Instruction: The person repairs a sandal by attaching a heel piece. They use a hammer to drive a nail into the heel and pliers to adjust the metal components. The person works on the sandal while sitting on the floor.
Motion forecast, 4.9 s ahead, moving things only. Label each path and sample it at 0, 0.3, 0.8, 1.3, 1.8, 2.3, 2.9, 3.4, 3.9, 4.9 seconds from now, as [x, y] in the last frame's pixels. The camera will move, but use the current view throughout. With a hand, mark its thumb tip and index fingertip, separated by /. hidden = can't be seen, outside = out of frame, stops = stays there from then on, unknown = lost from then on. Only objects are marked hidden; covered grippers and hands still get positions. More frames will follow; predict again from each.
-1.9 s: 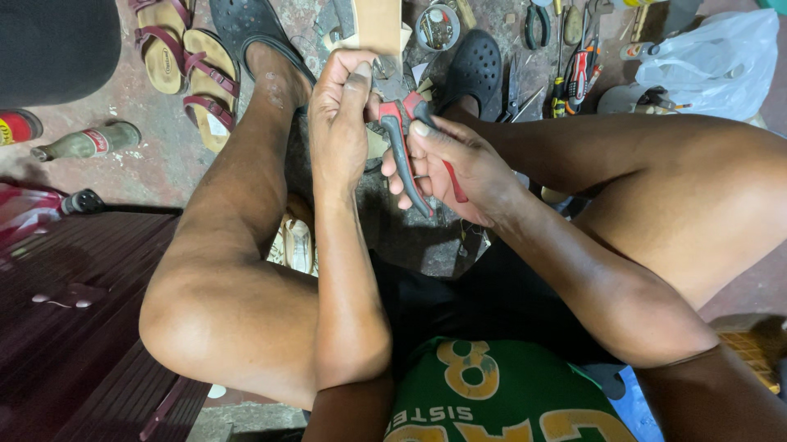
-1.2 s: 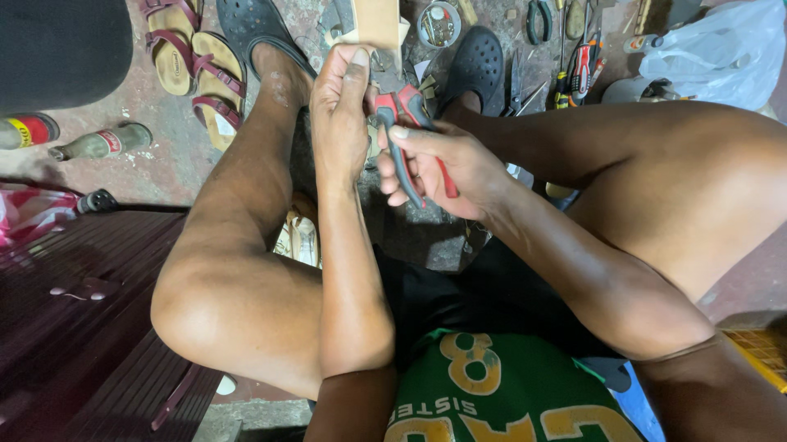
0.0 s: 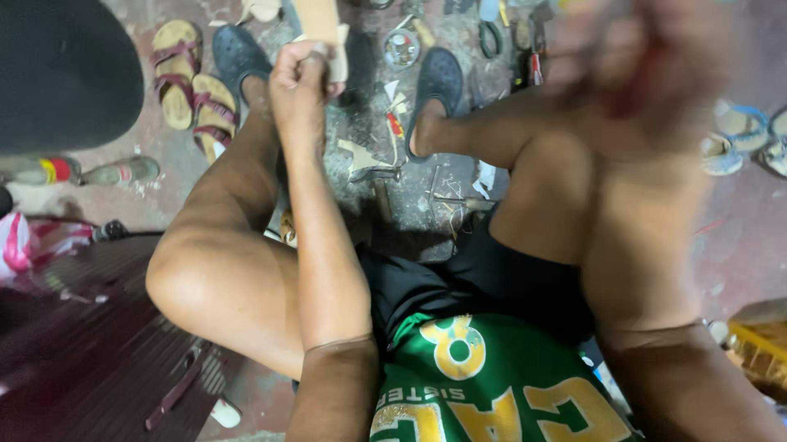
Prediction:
beige heeled sandal: [320, 25] [316, 19] [313, 16] [325, 38] outside [325, 32] [311, 30] [305, 30] [302, 30] [307, 20]
red and grey pliers: [639, 74] [622, 73] [497, 104] [504, 88] stops
metal hammer with wooden handle: hidden hidden hidden hidden hidden hidden [701, 178] [391, 63] [394, 65] [375, 66]
left hand: [317, 51]/[324, 52] [312, 56]/[316, 56] [292, 61]/[297, 57] [300, 68]/[300, 60] [324, 76]/[314, 57] [338, 75]/[327, 51] [333, 69]/[317, 49] stops
right hand: [650, 32]/[595, 53] [652, 83]/[627, 104] [509, 101]/[503, 117] [495, 154]/[506, 161] [478, 211]/[478, 197] [511, 205]/[513, 199] [726, 138]/[688, 133] [405, 127]/[402, 97] [399, 128]/[394, 86] [399, 132]/[407, 113]

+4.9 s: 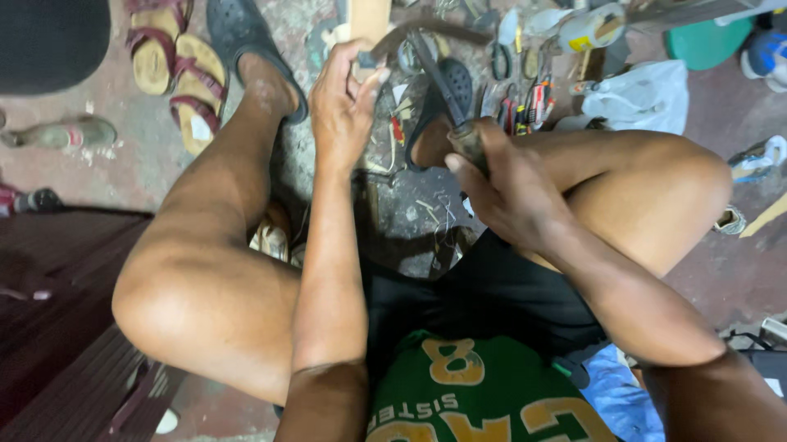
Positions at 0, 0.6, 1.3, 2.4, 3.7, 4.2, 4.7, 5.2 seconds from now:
beige heeled sandal: [368, 20] [366, 25] [366, 43] [363, 22] [368, 21] [368, 18] [369, 21] [361, 20]
metal hammer with wooden handle: [443, 88] [440, 103] [695, 250] hidden hidden hidden hidden hidden
left hand: [380, 74]/[369, 51] [376, 82]/[367, 51] [348, 54]/[373, 59] [353, 64]/[365, 60] [343, 85]/[365, 64] [344, 84]/[365, 62] [343, 87]/[365, 61] [386, 86]/[383, 59]
right hand: [455, 161]/[465, 143] [451, 163]/[457, 142] [702, 225]/[693, 220] [538, 191]/[540, 188] [417, 57]/[422, 44] [410, 60]/[424, 43] [434, 52]/[437, 57] [484, 68]/[498, 56]

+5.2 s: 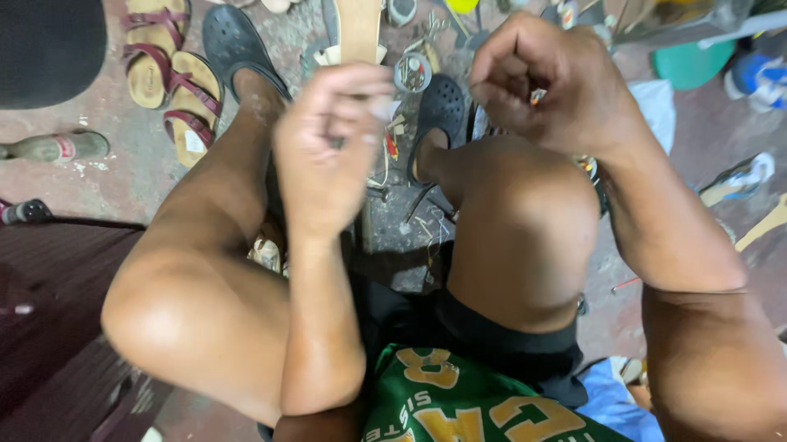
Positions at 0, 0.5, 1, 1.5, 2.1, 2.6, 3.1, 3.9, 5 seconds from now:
beige heeled sandal: [358, 31] [358, 31] [358, 31] [358, 31] [359, 40] [360, 40] [359, 47] [359, 48] [359, 54]
small nail: hidden [451, 254] [436, 263] [384, 163] [338, 84] [349, 85] [350, 87] [353, 89] [357, 93]
left hand: [378, 108]/[375, 83] [436, 266]/[438, 246] [426, 275]/[427, 230] [372, 168]/[370, 157] [328, 77]/[332, 70] [346, 89]/[348, 83] [346, 90]/[350, 93] [348, 88]/[352, 93] [352, 95]/[353, 91]
right hand: [474, 91]/[488, 81] [466, 255]/[473, 243] [444, 273]/[451, 251] [420, 169]/[430, 144] [351, 105]/[359, 74] [352, 107]/[359, 77] stops

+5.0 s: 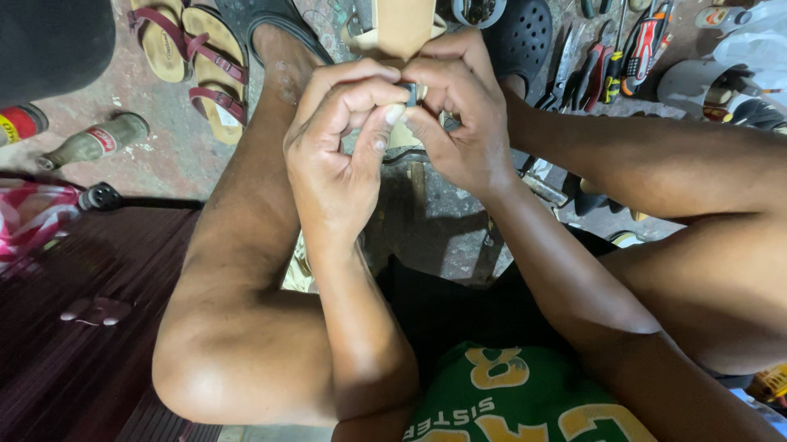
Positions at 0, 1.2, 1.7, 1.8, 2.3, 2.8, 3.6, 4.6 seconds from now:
beige heeled sandal: [403, 29] [398, 101] hidden hidden hidden [417, 100] [399, 95] [391, 113]
metal hammer with wooden handle: hidden hidden hidden hidden hidden hidden outside [536, 202]
left hand: [396, 107]/[397, 103] [385, 101]/[373, 98] unknown
right hand: [394, 109]/[407, 74] [407, 92]/[431, 97] [661, 191]/[673, 197] [729, 245]/[738, 252] [581, 217]/[588, 214] [587, 219]/[592, 211] outside [521, 261]/[556, 207]

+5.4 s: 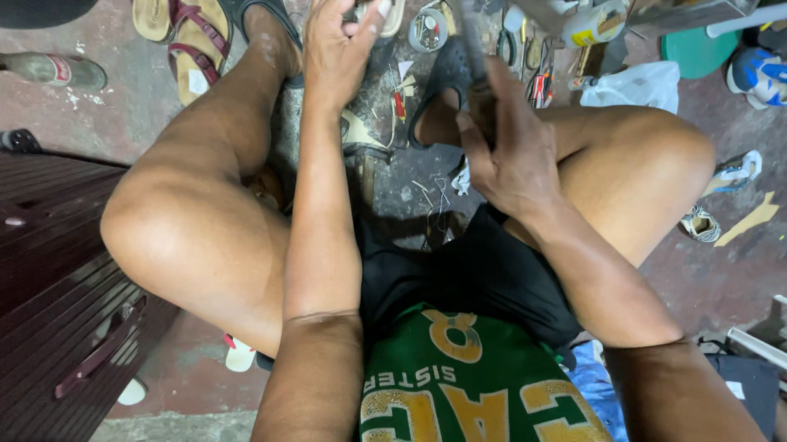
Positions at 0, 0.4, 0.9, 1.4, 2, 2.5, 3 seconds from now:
beige heeled sandal: [386, 15] [388, 3] outside outside stops
metal hammer with wooden handle: [477, 68] [515, 51] [502, 29] [501, 38] [495, 50] [474, 45] [480, 42]
right hand: [461, 116]/[485, 51] [489, 109]/[519, 42] [489, 105]/[506, 43] [491, 116]/[511, 59] [485, 116]/[508, 54] [484, 114]/[504, 52] [483, 108]/[502, 41]

